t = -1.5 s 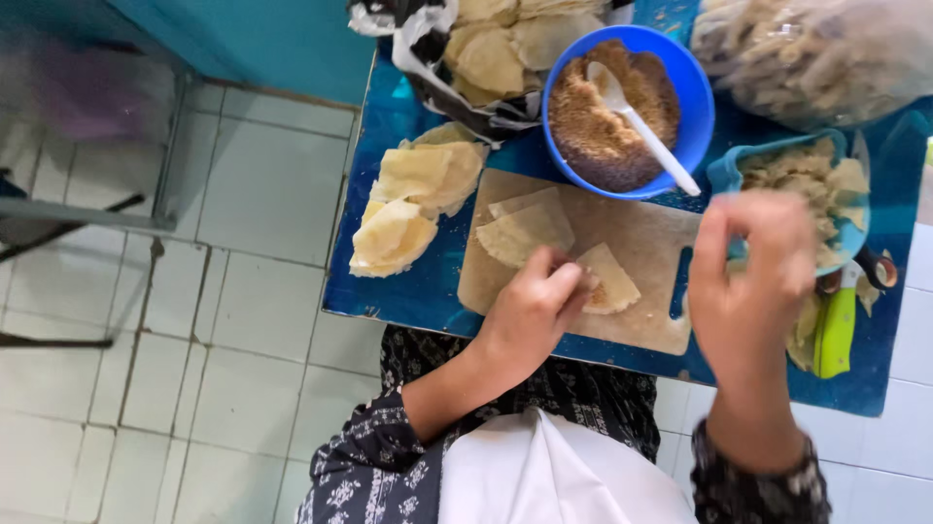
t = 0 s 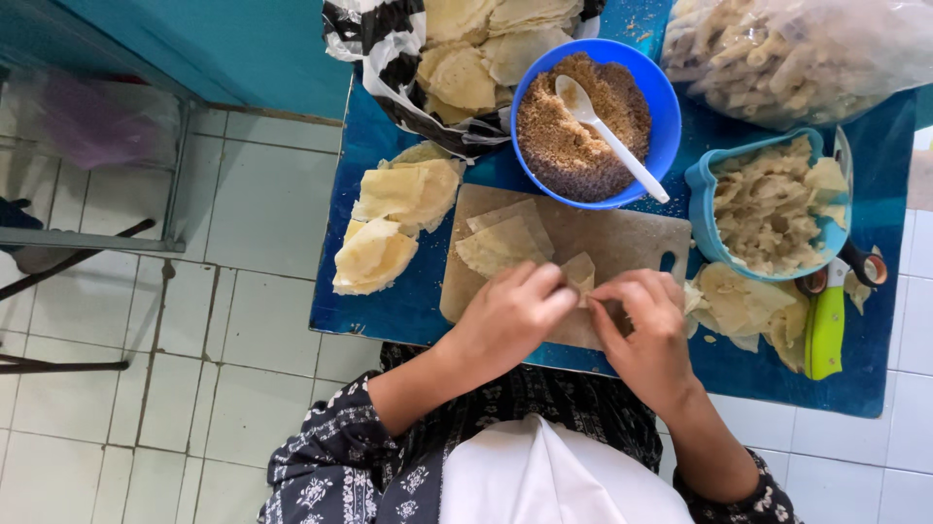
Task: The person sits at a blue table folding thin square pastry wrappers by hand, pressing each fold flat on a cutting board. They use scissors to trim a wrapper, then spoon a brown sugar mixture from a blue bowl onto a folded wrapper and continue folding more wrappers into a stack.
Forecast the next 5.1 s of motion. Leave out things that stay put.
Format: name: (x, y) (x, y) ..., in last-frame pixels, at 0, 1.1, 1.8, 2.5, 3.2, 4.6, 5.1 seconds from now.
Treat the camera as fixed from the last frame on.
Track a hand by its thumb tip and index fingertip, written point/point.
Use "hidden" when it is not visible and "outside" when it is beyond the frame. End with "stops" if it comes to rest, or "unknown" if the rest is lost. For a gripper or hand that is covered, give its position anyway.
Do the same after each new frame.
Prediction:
white plastic spoon: (609, 138) (609, 138) (609, 138) (609, 138) (609, 138) (646, 137) (661, 114)
thin pastry wrapper: (500, 246) (500, 246) (500, 246) (500, 246) (506, 252) (590, 297) (580, 298)
left hand: (559, 312)/(568, 300) (565, 292)/(546, 282) (559, 311)/(596, 265) (561, 319)/(570, 275) (479, 224)/(477, 206) (560, 303)/(556, 291) (551, 292)/(539, 286)

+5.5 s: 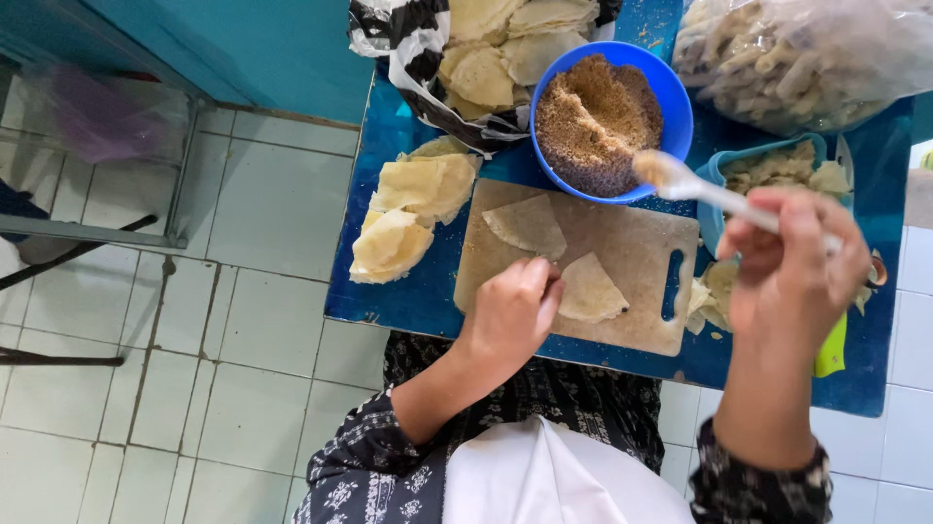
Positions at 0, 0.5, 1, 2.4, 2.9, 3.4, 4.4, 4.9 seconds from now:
white plastic spoon: (729, 201) (639, 327) (682, 289) (638, 129) stops
thin pastry wrapper: (589, 291) (584, 289) (593, 292) (582, 285) (583, 280) (587, 277) stops
left hand: (561, 284)/(552, 280) (551, 293)/(552, 277) (571, 291)/(573, 270) (571, 301)/(576, 277) (568, 317)/(570, 301) (580, 292)/(566, 284) (570, 290)/(558, 280) (573, 304)/(595, 276)
right hand: (791, 208)/(758, 212) (673, 351)/(663, 338) (742, 291)/(715, 295) (598, 302)/(597, 289) (597, 306)/(597, 293) (592, 303)/(597, 293) (590, 299)/(590, 284) (594, 299)/(595, 283)

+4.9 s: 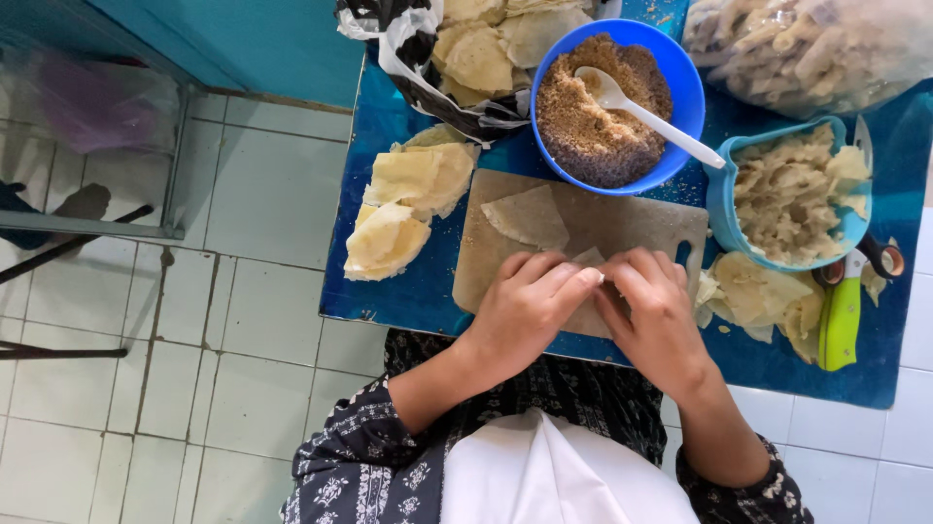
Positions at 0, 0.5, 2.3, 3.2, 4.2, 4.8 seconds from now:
white plastic spoon: (646, 115) (646, 115) (646, 115) (646, 115) (666, 118) (686, 127)
thin pastry wrapper: (528, 217) (528, 217) (536, 220) (599, 270) (567, 278) (567, 278)
left hand: (576, 299)/(599, 271) (580, 273)/(603, 242) (512, 207)/(501, 194) (578, 260)/(575, 238) (543, 277)/(549, 243) (535, 277)/(539, 235)

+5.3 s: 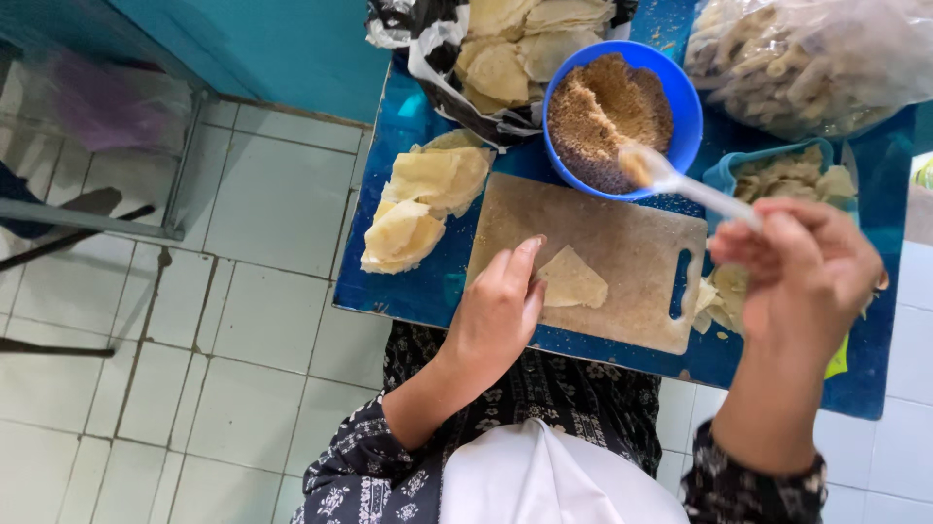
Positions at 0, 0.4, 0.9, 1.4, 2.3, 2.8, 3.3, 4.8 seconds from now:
white plastic spoon: (692, 189) (623, 307) (641, 296) (633, 121) stops
thin pastry wrapper: (571, 281) (571, 281) (574, 283) (576, 282) (567, 276) (567, 274) (567, 271) (562, 265)
left hand: (540, 284)/(539, 238) (534, 285)/(530, 237) (555, 287)/(546, 232) (559, 292)/(551, 261) (555, 300)/(564, 279) (555, 308)/(559, 292) (565, 284)/(552, 281) (551, 292)/(558, 276)
right hand: (775, 216)/(758, 213) (671, 332)/(671, 323) (685, 339)/(692, 338) (654, 212)/(665, 207) (586, 291)/(583, 281) (583, 294)/(586, 284) (576, 299)/(576, 287) (577, 282)/(575, 273)

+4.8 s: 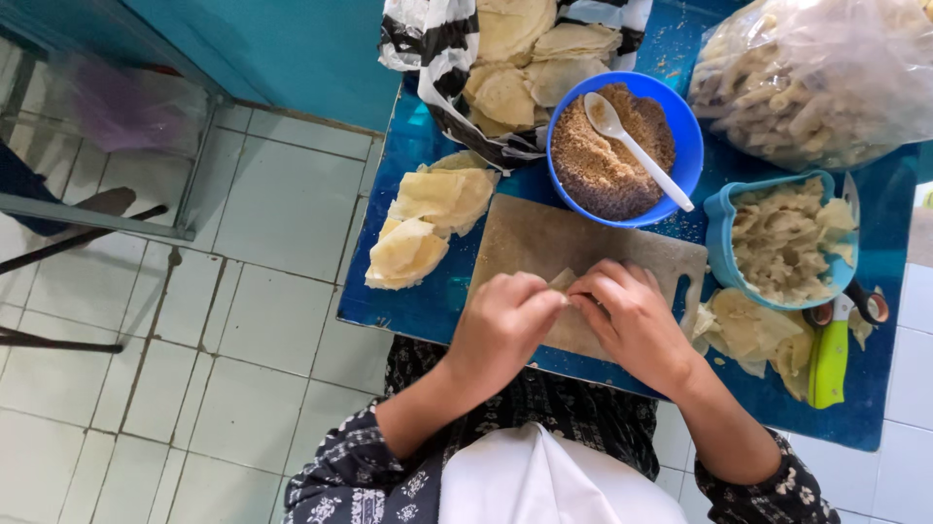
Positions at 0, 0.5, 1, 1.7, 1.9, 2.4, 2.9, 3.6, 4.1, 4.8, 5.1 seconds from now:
thin pastry wrapper: (563, 285) (566, 288) (557, 286) (574, 270) (562, 263) (665, 237) hidden hidden hidden hidden hidden
small stack of pastry wrappers: (445, 198) (445, 198) (445, 198) (445, 198) (445, 198) (445, 198) (445, 198) (461, 174) (453, 230) (561, 296) (510, 266)
thin pastry wrapper: hidden hidden hidden hidden hidden hidden hidden hidden hidden (591, 287) (532, 251)
left hand: (550, 313)/(557, 298) (549, 316)/(560, 294) (553, 306)/(560, 261) (558, 291)/(566, 250) (528, 277)/(530, 217) (512, 270)/(499, 217) (413, 276)/(387, 247) (395, 242)/(392, 225) (443, 260)/(458, 227) (561, 304)/(553, 292) (517, 272)/(506, 266)
right hand: (577, 304)/(575, 294) (584, 312)/(584, 294) (576, 309)/(571, 291) (590, 293)/(583, 257) (574, 281)/(572, 259) (686, 249)/(687, 239) unknown

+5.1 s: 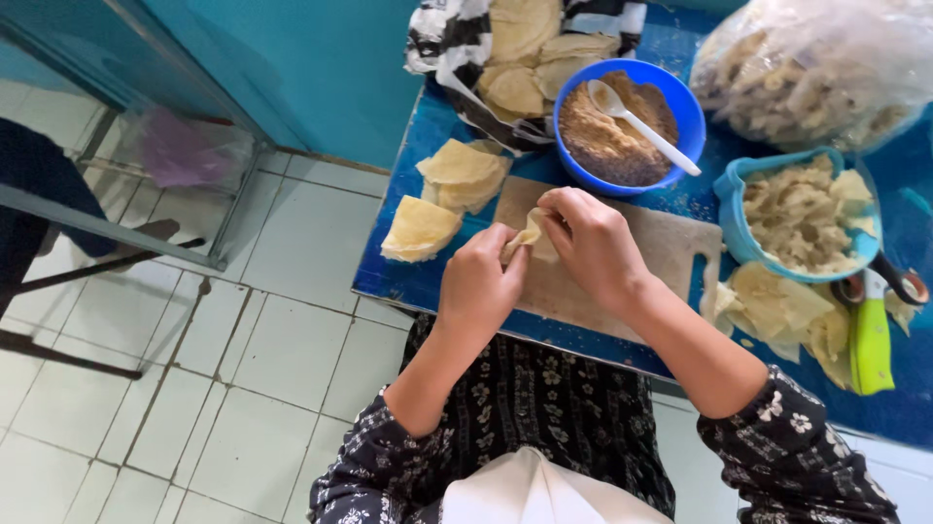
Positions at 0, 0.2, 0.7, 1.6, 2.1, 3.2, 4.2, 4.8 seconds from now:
small stack of pastry wrappers: (520, 240) (509, 236) (498, 259) (545, 271) (535, 238) stops
black and orange scissors: (878, 268) (878, 268) hidden hidden hidden (879, 274) (885, 287) hidden
left hand: (527, 247)/(517, 243) (511, 240)/(501, 233) (471, 257)/(505, 233) (517, 271)/(511, 252) (512, 243)/(500, 224) (521, 271)/(515, 250) stops
right hand: (544, 219)/(548, 206) (536, 214)/(539, 199) (544, 234)/(539, 219) (575, 271)/(576, 262) (570, 228)/(574, 223) (850, 304)/(896, 280) (844, 270)/(855, 268) unknown

